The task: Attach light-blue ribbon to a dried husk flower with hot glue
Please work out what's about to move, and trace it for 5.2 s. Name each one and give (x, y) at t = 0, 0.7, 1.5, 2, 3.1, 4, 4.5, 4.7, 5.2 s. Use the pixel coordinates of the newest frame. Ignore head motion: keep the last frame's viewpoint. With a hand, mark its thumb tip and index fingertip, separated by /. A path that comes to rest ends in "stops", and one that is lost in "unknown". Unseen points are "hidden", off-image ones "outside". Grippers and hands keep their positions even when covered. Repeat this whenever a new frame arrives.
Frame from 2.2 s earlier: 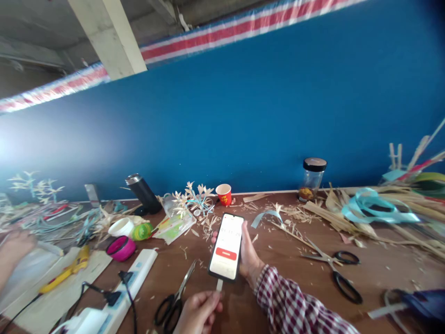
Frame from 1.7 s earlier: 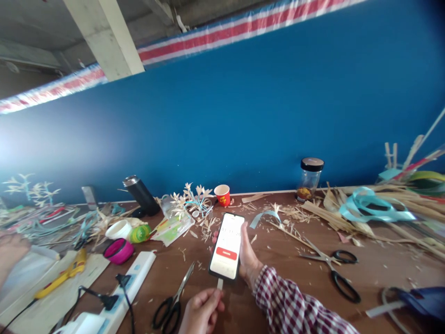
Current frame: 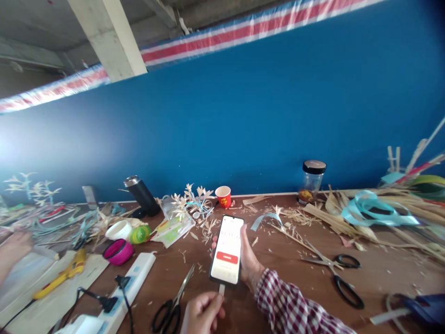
black smartphone with lit screen: (227, 250) (227, 250) (227, 250) (226, 251) (220, 254) (210, 244) (213, 244) (214, 244) (218, 244)
white charging cable: (222, 291) (221, 291) (216, 304) (207, 293) stops
left hand: (223, 291)/(225, 304) (223, 291)/(224, 302) (215, 287)/(217, 289) (212, 261)/(213, 256) (206, 260)/(209, 259) (199, 251)/(199, 251) (201, 249)/(202, 250) (204, 249)/(204, 250) (208, 250)/(209, 251)
right hand: (244, 225)/(219, 236) (243, 225)/(219, 238) (245, 225)/(220, 235) (243, 225)/(219, 234) (235, 228)/(215, 233) (239, 226)/(234, 218) (246, 214)/(242, 212) (246, 214)/(241, 212) (241, 211)/(235, 211)

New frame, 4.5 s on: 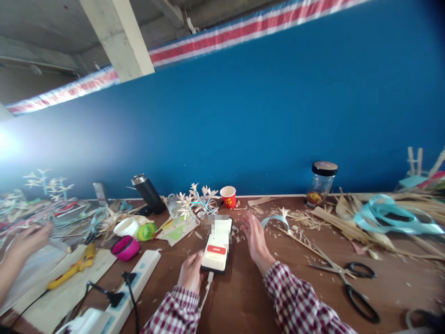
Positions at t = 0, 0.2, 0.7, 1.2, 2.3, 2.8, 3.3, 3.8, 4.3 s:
black smartphone with lit screen: (218, 245) (219, 245) (223, 245) (225, 244) (225, 245) (226, 244) (233, 244) (232, 245) (223, 264)
white charging cable: (206, 296) (206, 296) (206, 296) (206, 296) (206, 296) (206, 296) (206, 296) (232, 297) outside
left hand: (206, 250)/(207, 250) (209, 250)/(209, 251) (213, 251)/(213, 251) (213, 249)/(215, 250) (214, 247)/(215, 246) (217, 242)/(217, 245) (218, 247)/(219, 246) (226, 289)/(225, 296) (219, 321)/(220, 326)
right hand: (252, 216)/(247, 213) (252, 215)/(246, 214) (247, 213)/(240, 212) (246, 214)/(240, 212) (245, 213)/(238, 216) (254, 211)/(240, 213) (246, 220)/(228, 228) (241, 223)/(228, 228) (230, 241)/(219, 245)

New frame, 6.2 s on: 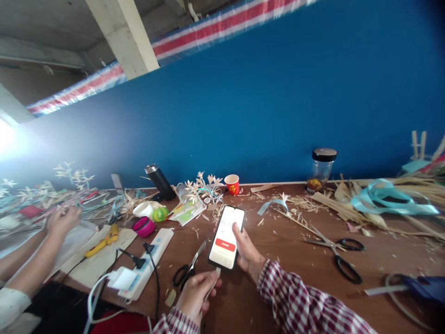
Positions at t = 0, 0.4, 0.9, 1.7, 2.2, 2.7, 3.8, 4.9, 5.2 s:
left hand: (219, 270)/(218, 274) (221, 267)/(219, 269) (222, 267)/(220, 270) (221, 270)/(219, 273) (221, 272)/(220, 274) (221, 272)/(219, 274) (217, 273)/(207, 263) (216, 279)/(211, 271) (226, 273)/(220, 265)
right hand: (233, 222)/(224, 222) (234, 220)/(225, 223) (234, 221)/(224, 223) (232, 223)/(222, 226) (234, 222)/(220, 227) (231, 224)/(217, 231) (228, 227)/(223, 227) unknown

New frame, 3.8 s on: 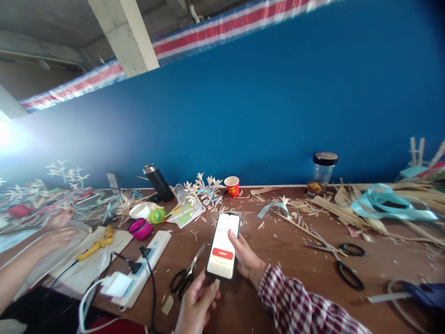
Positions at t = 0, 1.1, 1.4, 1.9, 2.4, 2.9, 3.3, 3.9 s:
black smartphone with lit screen: (224, 246) (231, 246) (233, 246) (236, 240) (237, 238) (237, 238) (237, 238) (235, 241)
white charging cable: (217, 285) (214, 291) (224, 286) (228, 277) (230, 273) (230, 272) (230, 273) (228, 280)
left hand: (217, 279)/(206, 267) (216, 286)/(210, 276) (226, 279)/(220, 270) (231, 271)/(225, 264) (233, 268)/(228, 262) (232, 267)/(227, 261) (233, 268)/(229, 264) (233, 273)/(229, 267)

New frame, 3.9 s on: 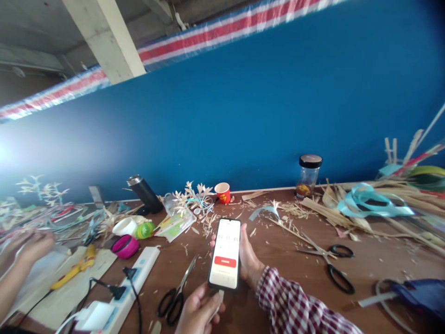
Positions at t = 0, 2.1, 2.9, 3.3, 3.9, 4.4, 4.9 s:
black smartphone with lit screen: (225, 254) (253, 223) (252, 224) (252, 226) (248, 226) (246, 228) (242, 223)
white charging cable: (220, 298) hidden (195, 241) (196, 238) (227, 233) (218, 242) (210, 238)
right hand: (245, 224)/(218, 234) (274, 207)/(247, 205) (272, 206)/(246, 208) (272, 207)/(244, 209) (266, 205)/(242, 210) (264, 206)/(238, 211) (259, 202)/(235, 206)

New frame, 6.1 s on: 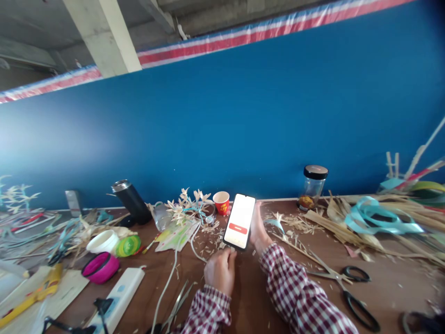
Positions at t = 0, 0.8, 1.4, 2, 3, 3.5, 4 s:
black smartphone with lit screen: (240, 221) (239, 223) (238, 222) (234, 219) (239, 203) (241, 200) hidden
white charging cable: (193, 241) (192, 241) (191, 241) (189, 241) (197, 234) (203, 230) (204, 227)
left hand: (231, 251)/(233, 256) (231, 253)/(234, 258) (229, 252)/(232, 255) (228, 248)/(231, 250) (237, 229)/(237, 234) (242, 223)/(242, 229) (243, 218)/(243, 223)
right hand: (258, 202)/(233, 206) (257, 202)/(230, 207) (257, 203)/(230, 206) (253, 200)/(227, 204) (252, 192)/(239, 193) (254, 189)/(241, 193) unknown

